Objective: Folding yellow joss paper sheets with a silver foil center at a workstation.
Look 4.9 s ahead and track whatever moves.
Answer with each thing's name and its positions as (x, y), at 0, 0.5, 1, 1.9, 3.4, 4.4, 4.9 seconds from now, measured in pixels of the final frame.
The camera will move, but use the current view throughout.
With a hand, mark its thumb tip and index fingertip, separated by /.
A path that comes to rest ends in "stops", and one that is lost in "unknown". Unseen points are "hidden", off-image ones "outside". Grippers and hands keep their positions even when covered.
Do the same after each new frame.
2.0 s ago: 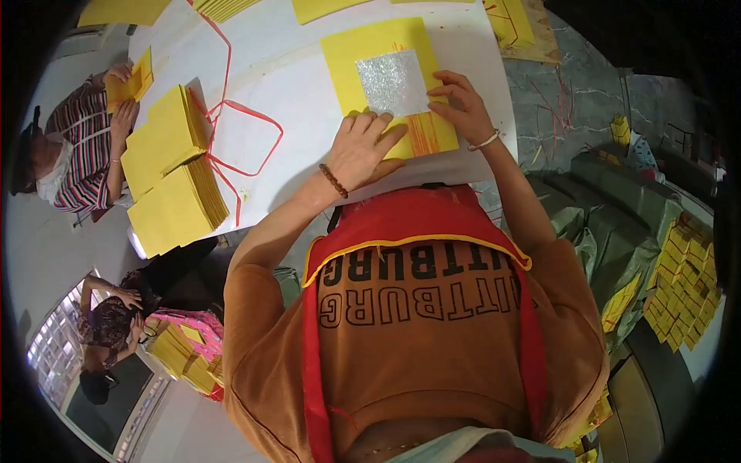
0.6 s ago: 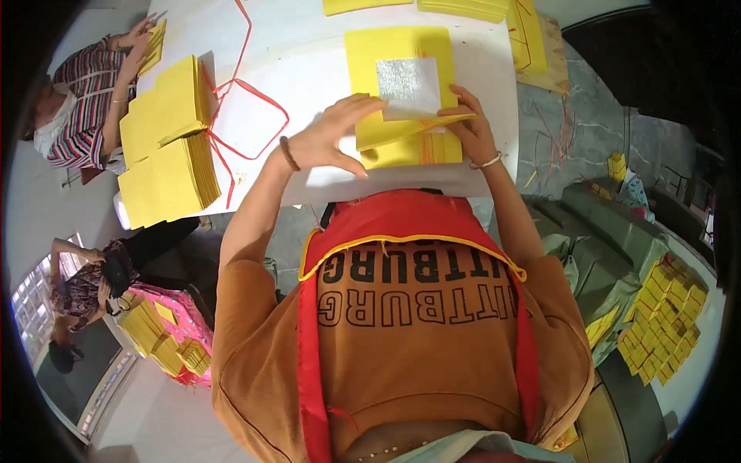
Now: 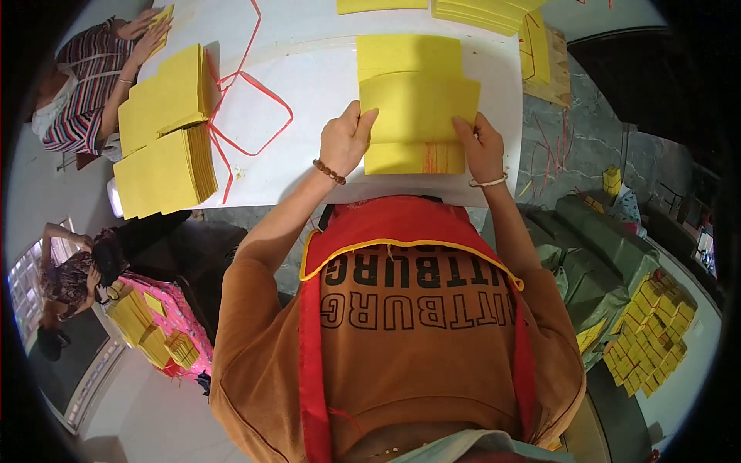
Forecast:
yellow joss paper with silver foil: (417, 109) (414, 103) (412, 101) (416, 35) outside stops
left hand: (374, 111)/(365, 125) (373, 100)/(364, 100) (419, 162)/(430, 121) (383, 62)/(399, 28) (400, 51)/(405, 32) (400, 141)/(400, 142) (400, 137)/(399, 140)
right hand: (455, 121)/(458, 120) (453, 108)/(471, 99) (445, 115)/(464, 97) (486, 125)/(475, 112) (443, 137)/(446, 116) (465, 113)/(455, 104) (466, 113)/(454, 107)

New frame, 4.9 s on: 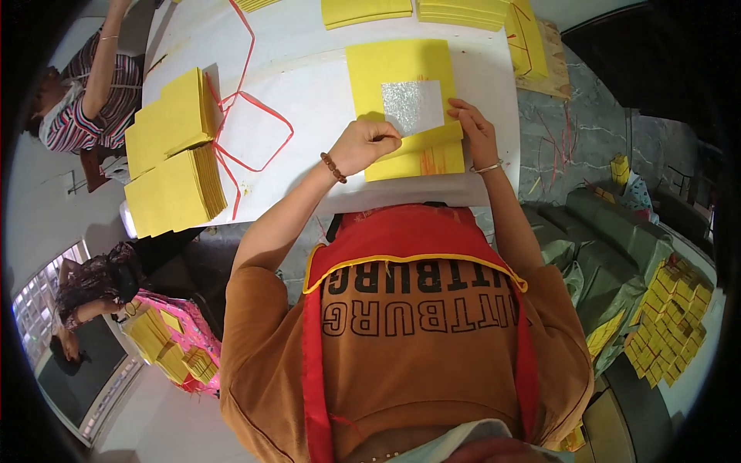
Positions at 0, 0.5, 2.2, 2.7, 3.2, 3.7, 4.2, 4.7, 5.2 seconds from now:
yellow joss paper with silver foil: (405, 102) (408, 103) (406, 94) (406, 93) outside outside outside hidden hidden
left hand: (397, 141)/(396, 144) (379, 183)/(393, 146) (406, 121)/(413, 91) (412, 138)/(417, 97) (328, 37)/(337, 3) (364, 19)/outside (373, 13)/outside (398, 168)/(411, 141) (388, 134)/(388, 132)
right hand: (461, 112)/(449, 106) (444, 139)/(444, 121) (437, 112)/(458, 90) (450, 121)/(451, 103) (462, 119)/(456, 108) (456, 125)/(454, 113) (448, 130)/(446, 115) (443, 121)/(438, 114) (460, 114)/(445, 113)

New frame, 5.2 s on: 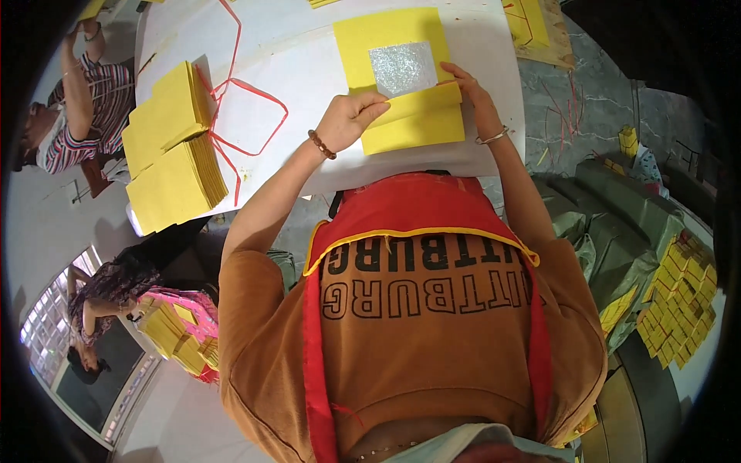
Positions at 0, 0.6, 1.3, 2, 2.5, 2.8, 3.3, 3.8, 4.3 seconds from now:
yellow joss paper with silver foil: (397, 72) (395, 74) (396, 70) (395, 72) (396, 71) (398, 69) (401, 74) (404, 91) (407, 78)
left hand: (384, 108)/(384, 106) (396, 152)/(413, 125) (385, 115)/(387, 109) (399, 143)/(394, 121) (397, 144)/(393, 115) (393, 126)/(396, 116) (364, 128)/(379, 103) (361, 135)/(377, 126) (368, 82)/(359, 90)
right hand: (459, 83)/(443, 83) (454, 111)/(435, 89) (448, 114)/(441, 84) (452, 114)/(437, 84) (455, 117)/(437, 80) (458, 122)/(438, 80) (444, 106)/(435, 83) (457, 139)/(443, 129) (438, 86)/(444, 68)

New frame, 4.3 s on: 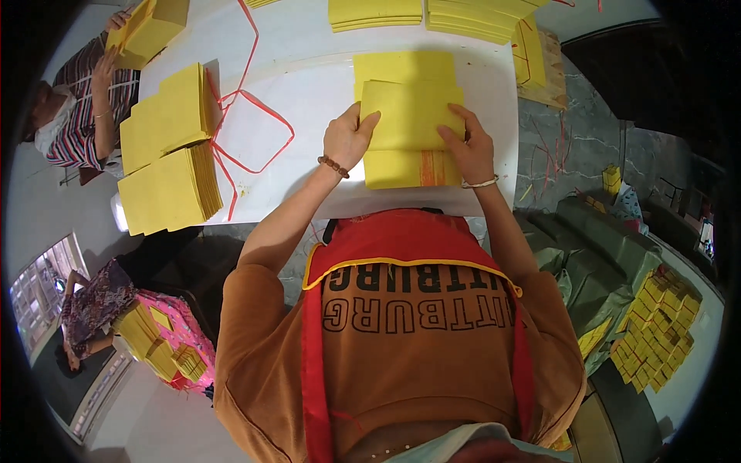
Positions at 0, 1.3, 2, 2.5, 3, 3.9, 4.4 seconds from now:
yellow joss paper with silver foil: (412, 116) (409, 112) outside outside outside hidden hidden
left hand: (377, 116)/(367, 122) (413, 153)/(418, 110) (349, 8)/outside (379, 24)/(385, 1) (377, 15)/outside (402, 161)/(399, 156) (396, 152)/(397, 152)
right hand: (442, 129)/(450, 111) (442, 136)/(454, 114) (461, 137)/(457, 124) (460, 143)/(457, 130) (455, 141)/(460, 120) (459, 122)/(449, 114) (462, 122)/(448, 118)

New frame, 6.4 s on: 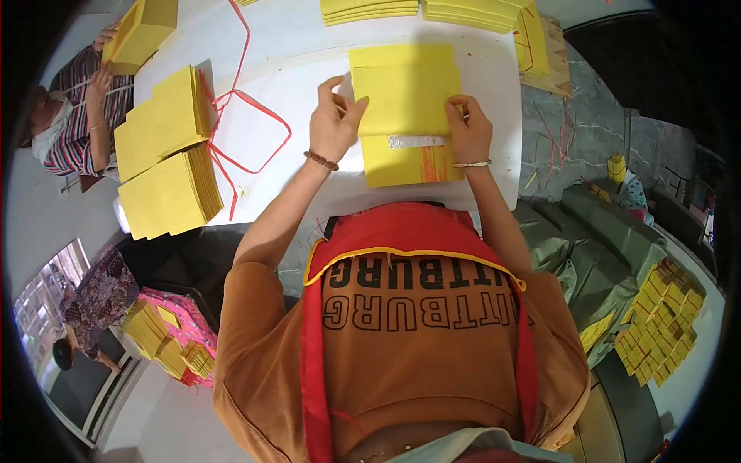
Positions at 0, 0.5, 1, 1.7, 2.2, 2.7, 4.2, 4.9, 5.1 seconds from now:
yellow joss paper with silver foil: (406, 101) (407, 101) (410, 99) outside outside outside stops
left hand: (367, 104)/(351, 90) (415, 122)/(418, 87) (400, 121)/(415, 91) (362, 7)/outside (379, 21)/outside (394, 161)/(407, 129) (388, 142)/(387, 143) stops
right hand: (449, 106)/(452, 102) (445, 115)/(456, 94) (457, 117)/(459, 94) (470, 119)/(455, 110) (459, 120)/(468, 103) (449, 113)/(445, 105) (449, 122)/(446, 108) (476, 123)/(444, 112) (474, 123)/(443, 112)

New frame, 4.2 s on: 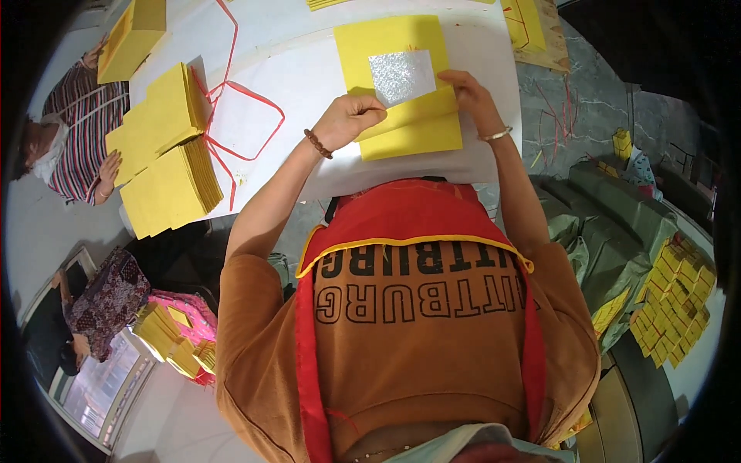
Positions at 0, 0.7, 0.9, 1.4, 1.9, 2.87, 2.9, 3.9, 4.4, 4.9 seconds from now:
yellow joss paper with silver foil: (397, 79) (397, 77) (397, 77) (400, 79) (401, 93) (403, 76) (403, 77) (404, 77) outside outside
left hand: (383, 116)/(382, 118) (382, 114)/(383, 119) (382, 113)/(384, 119) (368, 154)/(386, 108) (355, 139)/(376, 124) (366, 88)/(348, 76) (366, 87)/(347, 73) (414, 118)/(415, 77) (320, 10)/outside outside
right hand: (444, 93)/(440, 80) (471, 90)/(438, 84) (468, 92)/(437, 84) (452, 111)/(436, 101) (458, 135)/(444, 125) (444, 86)/(459, 69) (443, 85)/(459, 69) (443, 99)/(452, 81) (461, 96)/(455, 86) (460, 102)/(455, 91)

